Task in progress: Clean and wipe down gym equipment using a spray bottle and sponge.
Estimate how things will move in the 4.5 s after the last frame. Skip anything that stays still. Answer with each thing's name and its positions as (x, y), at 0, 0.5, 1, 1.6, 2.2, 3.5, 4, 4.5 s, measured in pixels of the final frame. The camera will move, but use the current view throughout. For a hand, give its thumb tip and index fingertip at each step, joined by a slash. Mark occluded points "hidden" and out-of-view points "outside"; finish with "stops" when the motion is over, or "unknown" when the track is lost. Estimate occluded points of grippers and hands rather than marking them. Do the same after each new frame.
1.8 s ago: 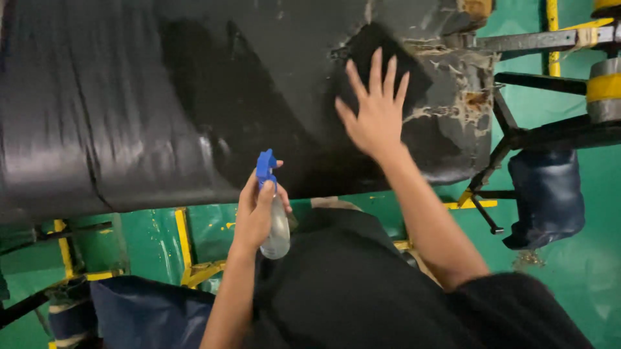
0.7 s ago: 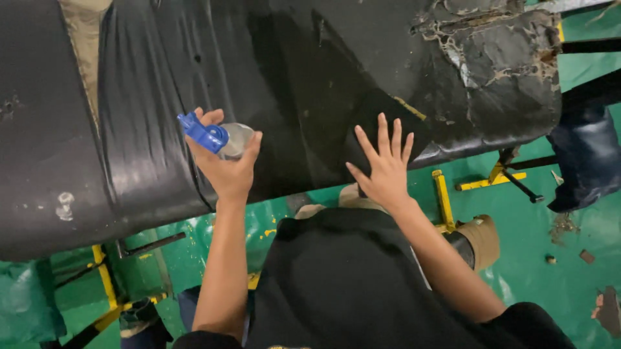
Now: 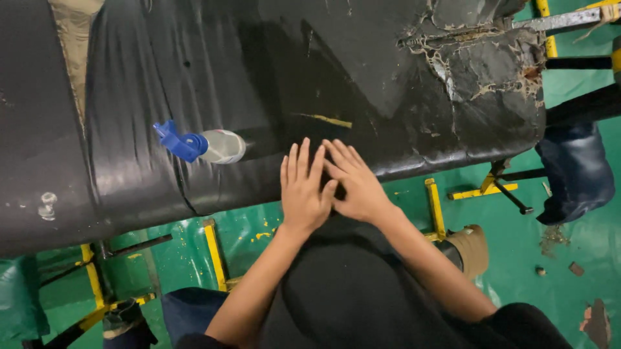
black and yellow sponge cloth: (320, 155) (334, 111) (354, 74) (371, 112) outside (531, 100) (542, 111) (524, 113)
left hand: (335, 179)/(319, 148) (371, 129)/(335, 89) (386, 101)/(352, 72) (375, 135)/(361, 106) (363, 12)/outside (526, 127)/(539, 94) (496, 146)/(503, 109) (521, 119)/(518, 87)
right hand: (326, 193)/(317, 155) (390, 173)/(397, 149) (418, 170)/(425, 143) (371, 160)/(374, 109) (346, 14)/outside (517, 127)/(546, 97) (513, 116)/(552, 86) (533, 95)/(543, 81)

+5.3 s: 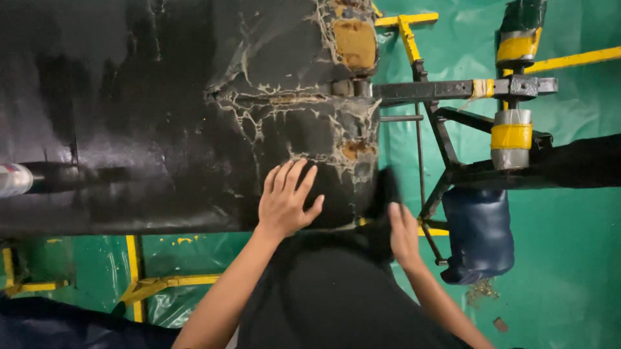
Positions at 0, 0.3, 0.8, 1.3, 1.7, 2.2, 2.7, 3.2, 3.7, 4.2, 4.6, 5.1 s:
clear spray bottle with blue trigger: (10, 180) (10, 180) (10, 180) (10, 180) (138, 205) (208, 229) (274, 227) (224, 227) (172, 232) (177, 221) (187, 233) (227, 227)
black and yellow sponge cloth: (384, 208) (320, 191) (316, 133) (254, 207) (263, 195) (362, 86) (374, 188) (286, 188) (225, 108) (314, 210) (265, 202) (371, 162)
left hand: (320, 195)/(313, 166) (284, 196)/(276, 174) (184, 237)/(168, 220) outside (138, 215)/(82, 168) (203, 228)/(204, 183) (291, 209)/(294, 190) (223, 203)/(222, 181) (160, 211)/(169, 186) (176, 209)/(193, 185) (194, 222)/(211, 196) (237, 208)/(244, 181)
right hand: (394, 209)/(391, 214) (303, 214)/(302, 181) (291, 128)/(297, 101) (265, 217)/(273, 200) (252, 207)/(254, 179) (385, 79)/(388, 70) (383, 206)/(388, 186) (274, 223)/(264, 189) (191, 107)/(182, 76) (292, 208)/(308, 185) (240, 210)/(263, 183) (376, 127)/(393, 123)

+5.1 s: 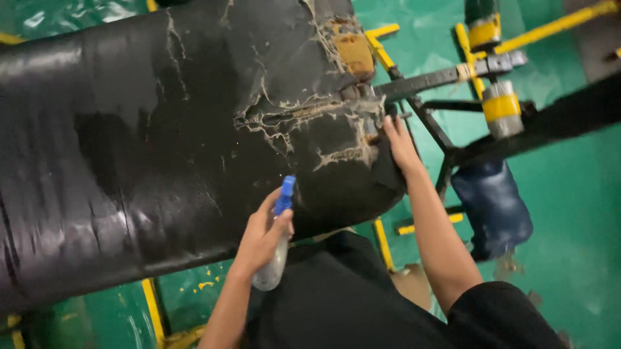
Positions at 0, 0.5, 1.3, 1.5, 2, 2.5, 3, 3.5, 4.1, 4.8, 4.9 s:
clear spray bottle with blue trigger: (277, 238) (297, 238) (249, 247) (228, 251) (212, 261) (227, 231) (253, 173) (242, 203) (235, 201) (297, 225) (296, 234)
black and yellow sponge cloth: (386, 155) (333, 167) (349, 159) (352, 149) (365, 108) (335, 115) (273, 6) (329, 53) (304, 168) (331, 206) (342, 198)
left hand: (290, 212)/(287, 189) (300, 210)/(291, 192) (254, 221)/(252, 198) (234, 224)/(235, 199) (221, 237)/(225, 212) (236, 206)/(242, 176) (258, 145)/(259, 125) (244, 175)/(246, 154) (265, 196)/(252, 172) (324, 223)/(308, 221) (320, 217)/(303, 220)
right hand: (385, 121)/(396, 116) (325, 209)/(320, 163) (358, 181)/(343, 161) (334, 172)/(334, 146) (372, 116)/(371, 101) (344, 102)/(348, 86) (266, 31)/outside (333, 55)/(335, 34) (362, 147)/(294, 144) (342, 204)/(341, 177) (361, 194)/(360, 170)

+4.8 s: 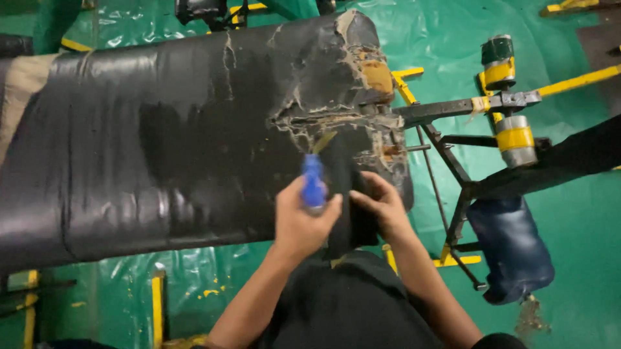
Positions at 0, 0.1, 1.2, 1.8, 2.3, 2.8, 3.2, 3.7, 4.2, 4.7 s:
clear spray bottle with blue trigger: (313, 199) (312, 209) (282, 216) (290, 205) (283, 189) (282, 179) (268, 172) (221, 177) (203, 182) (238, 190)
black and yellow sponge cloth: (344, 194) (355, 189) (346, 183) (333, 200) (326, 196) (350, 220) (314, 192) (270, 182) (273, 182) (299, 202)
left hand: (338, 199)/(323, 196) (334, 196)/(320, 196) (302, 202)/(301, 194) (303, 187)/(301, 188) (293, 171)/(289, 172) (304, 171)/(301, 166) (296, 179)/(295, 170) (253, 191)/(250, 171) (225, 186)/(215, 170) (264, 197)/(268, 179)
right hand: (355, 199)/(356, 175) (373, 192)/(374, 172) (316, 191)/(318, 170) (316, 179)/(312, 160) (310, 176)/(303, 171) (401, 236)/(388, 226) (319, 203)/(314, 186) (279, 186)/(275, 167) (302, 182)/(302, 156) (325, 218)/(317, 190)

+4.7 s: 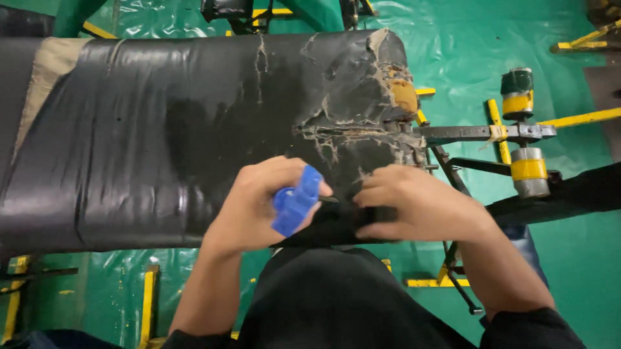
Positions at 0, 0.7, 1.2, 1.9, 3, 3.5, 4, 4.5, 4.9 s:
clear spray bottle with blue trigger: (289, 202) (280, 163) (269, 155) (269, 159) (263, 148) (258, 116) (254, 73) (259, 58) (266, 61)
black and yellow sponge cloth: (344, 218) (348, 183) (336, 121) (318, 174) (327, 72) (290, 48) (285, 44) (342, 36) (398, 43)
left hand: (313, 210)/(322, 194) (299, 165)/(300, 152) (288, 161)/(290, 141) (290, 155)/(289, 143) (269, 136)/(272, 121) (267, 96)/(267, 84) (272, 31)/(277, 50) (278, 14)/(284, 36) (285, 20)/(294, 36)
right hand: (365, 236)/(359, 207) (387, 173)/(396, 156) (385, 180)/(383, 166) (342, 170)/(351, 157) (318, 100)/(329, 74) (278, 64)/(287, 33) (274, 61)/(278, 30) (323, 40)/(336, 23) (392, 44)/(401, 37)

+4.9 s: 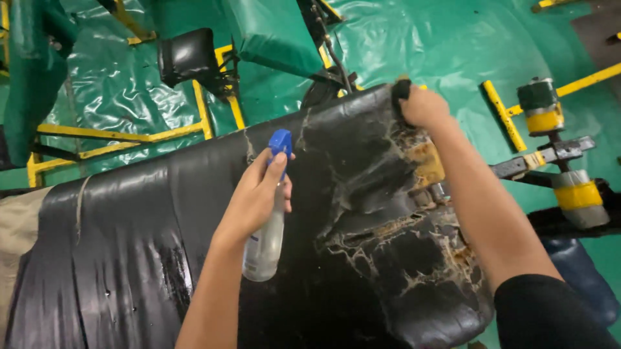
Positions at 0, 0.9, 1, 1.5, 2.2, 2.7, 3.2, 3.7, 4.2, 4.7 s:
clear spray bottle with blue trigger: (270, 207) (260, 230) (253, 241) (264, 283) (216, 332) (196, 340) outside outside outside outside
black and yellow sponge cloth: (402, 97) (295, 175) (346, 172) (369, 182) (275, 183) (217, 274) (203, 275) (320, 318) (278, 269) (214, 327)
left hand: (281, 155)/(293, 160) (268, 182)/(281, 187) (266, 193)/(280, 194) (284, 235)/(297, 230) (218, 281)/(234, 265) (197, 293)/(216, 273) outside/(213, 332) outside outside (122, 348)/(152, 332)
right hand: (395, 101)/(402, 87) (285, 205)/(278, 168) (333, 195)/(339, 156) (365, 203)/(372, 167) (275, 203)/(284, 162) (232, 300)/(211, 266) (224, 295)/(200, 265) (348, 320)/(353, 285) (243, 297)/(269, 246) outside/(197, 313)

